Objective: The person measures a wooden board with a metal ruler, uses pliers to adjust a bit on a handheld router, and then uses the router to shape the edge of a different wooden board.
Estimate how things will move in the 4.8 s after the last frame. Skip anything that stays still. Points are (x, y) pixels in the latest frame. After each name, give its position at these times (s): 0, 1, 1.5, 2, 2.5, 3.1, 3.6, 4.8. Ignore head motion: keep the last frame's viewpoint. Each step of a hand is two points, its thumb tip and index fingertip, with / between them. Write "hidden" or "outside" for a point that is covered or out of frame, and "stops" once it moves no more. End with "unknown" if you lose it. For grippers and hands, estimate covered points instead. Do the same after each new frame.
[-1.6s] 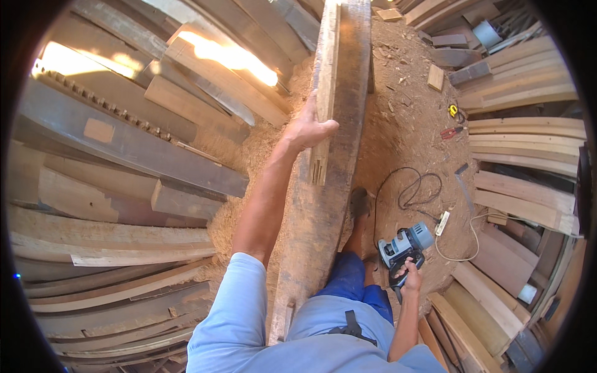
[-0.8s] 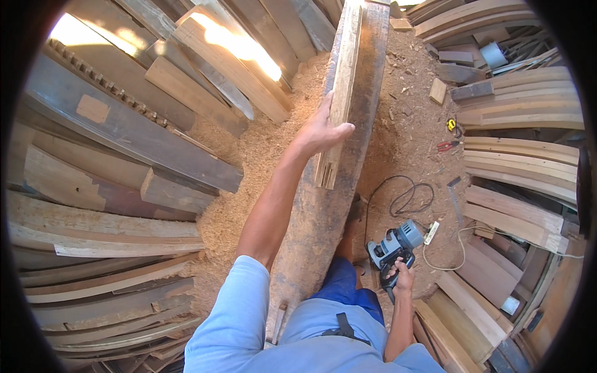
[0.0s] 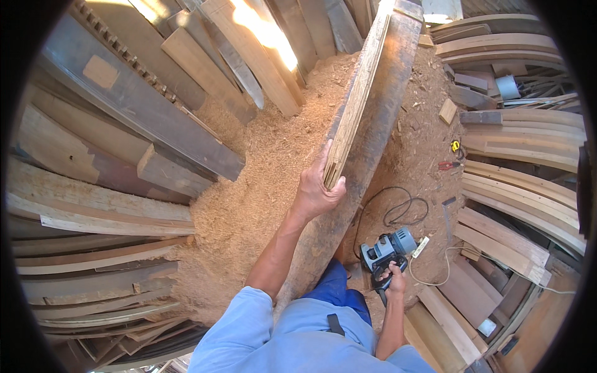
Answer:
handheld router with wooden fence: (386, 252) (380, 247) (383, 240) (399, 214) (413, 207) (418, 204) (412, 203) (424, 195)
long pale grooved wooden board: (359, 95) (362, 91) (363, 85) (366, 80) (369, 83) (364, 77) stops
left hand: (341, 180)/(327, 140) (332, 168)/(328, 142) (346, 187)/(329, 152) (343, 182)/(329, 153) (345, 187)/(332, 159) (340, 183)/(325, 159) (343, 183)/(327, 158) (404, 271)/(406, 264)
right hand: (391, 265)/(392, 263) (386, 259)/(387, 257) (391, 248)/(391, 250) (408, 221)/(409, 223) (424, 209)/(424, 212) (429, 205)/(431, 210) (423, 204)/(425, 208) (440, 199)/(437, 204)

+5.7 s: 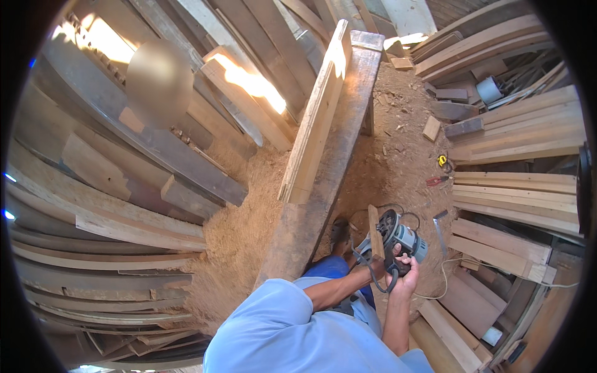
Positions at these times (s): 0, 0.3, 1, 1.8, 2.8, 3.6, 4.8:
handheld router with wooden fence: (399, 242) (429, 247) (426, 292) (326, 299) (301, 303) (302, 304) (299, 299)
left hand: (400, 250)/(402, 249) (424, 253)/(426, 251) (405, 289)/(410, 283) (313, 291)/(337, 277) (283, 289)/(324, 271) (285, 293)/(324, 276) (281, 290)/(315, 276)
right hand: (412, 257)/(409, 260) (431, 271)/(427, 263) (435, 325)/(432, 303) (321, 326)/(334, 305) (311, 329)/(329, 317) (314, 326)/(327, 319) (317, 319)/(328, 313)

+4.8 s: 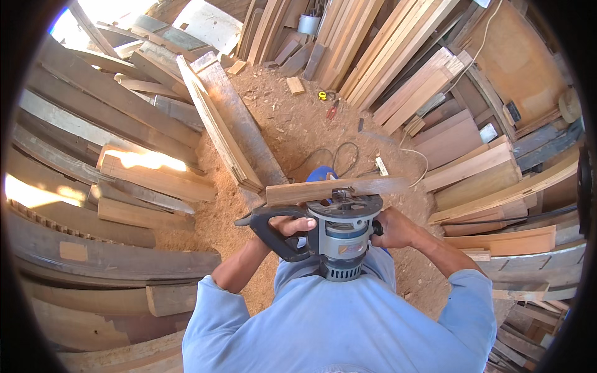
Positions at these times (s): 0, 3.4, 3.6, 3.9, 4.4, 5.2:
handheld router with wooden fence: (340, 235) (331, 229) (331, 228) stops
right hand: (374, 239)/(373, 227) (371, 222)/(361, 206) (372, 212)/(362, 204) (371, 214)/(362, 203) (361, 242)/(341, 221) (364, 237)/(333, 225)

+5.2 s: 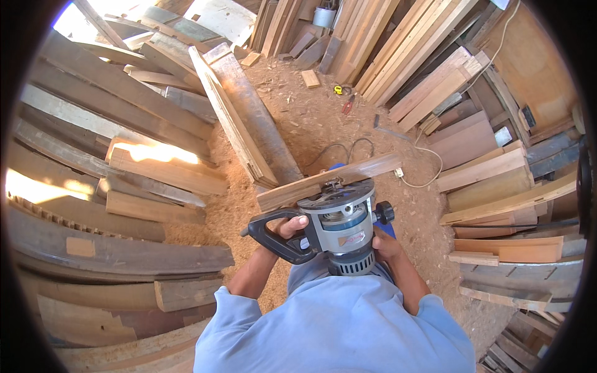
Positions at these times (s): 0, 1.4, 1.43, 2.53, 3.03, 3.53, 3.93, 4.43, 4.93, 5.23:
right hand: (377, 242)/(345, 225) (399, 236)/(379, 208) (396, 241)/(376, 213) (387, 243)/(349, 231) (385, 239)/(354, 227) (378, 257)/(359, 223) (380, 251)/(356, 223) (383, 247)/(352, 227) (397, 226)/(384, 204) (393, 214)/(381, 211)

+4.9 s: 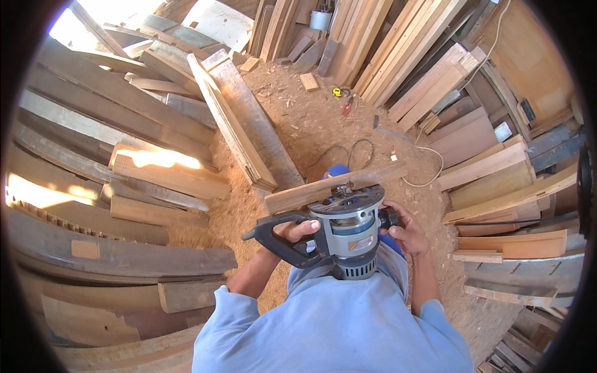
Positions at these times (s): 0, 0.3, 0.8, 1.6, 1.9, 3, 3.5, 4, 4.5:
handheld router with wooden fence: (348, 232) (350, 231) (354, 233) (361, 235) stops
right hand: (396, 225)/(383, 203) (392, 213)/(380, 210) (394, 206)/(382, 214) (388, 234)/(382, 218) (388, 234)/(387, 208) (390, 233)/(385, 217) (389, 235)/(383, 214) (389, 236)/(378, 209) (388, 237)/(376, 209)

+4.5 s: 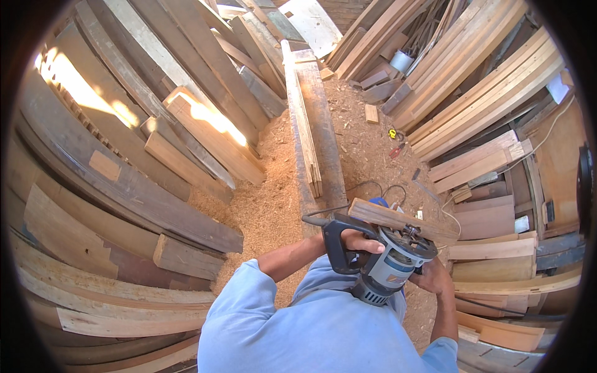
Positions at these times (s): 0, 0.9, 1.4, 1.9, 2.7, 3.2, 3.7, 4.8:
left hand: (382, 250)/(396, 215) (385, 252)/(399, 222) (385, 251)/(398, 223) (384, 251)/(400, 221) (387, 255)/(402, 224) (379, 249)/(395, 221) (376, 256)/(392, 230) unknown
right hand: (408, 276)/(408, 248) (408, 279)/(407, 257) (409, 281)/(413, 258) (407, 280)/(409, 259) (407, 280)/(410, 261) (405, 281)/(412, 262) (409, 283)/(412, 276) (407, 284)/(409, 280)

